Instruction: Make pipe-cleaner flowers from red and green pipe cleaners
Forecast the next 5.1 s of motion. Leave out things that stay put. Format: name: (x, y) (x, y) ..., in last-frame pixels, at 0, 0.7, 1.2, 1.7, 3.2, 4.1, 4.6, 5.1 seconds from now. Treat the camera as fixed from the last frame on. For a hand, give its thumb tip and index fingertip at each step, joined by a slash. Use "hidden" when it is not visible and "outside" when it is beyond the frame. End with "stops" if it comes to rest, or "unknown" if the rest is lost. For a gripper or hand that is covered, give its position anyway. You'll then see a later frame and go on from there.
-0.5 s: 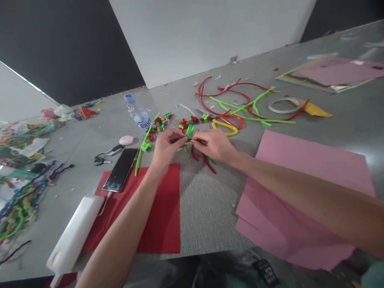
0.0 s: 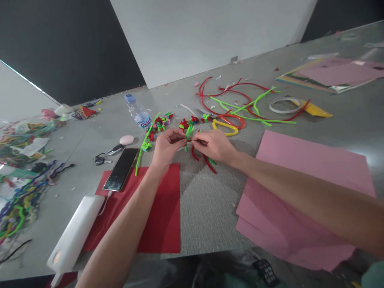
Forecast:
left hand: (189, 142)/(185, 137) (188, 141)/(187, 139) (187, 141)/(189, 140) (190, 138)/(188, 140) (188, 134)/(187, 140) (186, 135)/(187, 144) (189, 138)/(189, 140) (188, 137)/(187, 143)

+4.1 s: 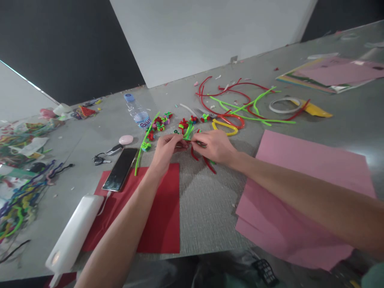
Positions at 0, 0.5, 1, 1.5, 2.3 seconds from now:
left hand: (185, 135)/(186, 144) (189, 138)/(188, 140) (188, 137)/(187, 143) (190, 138)/(190, 139) (189, 141)/(189, 141)

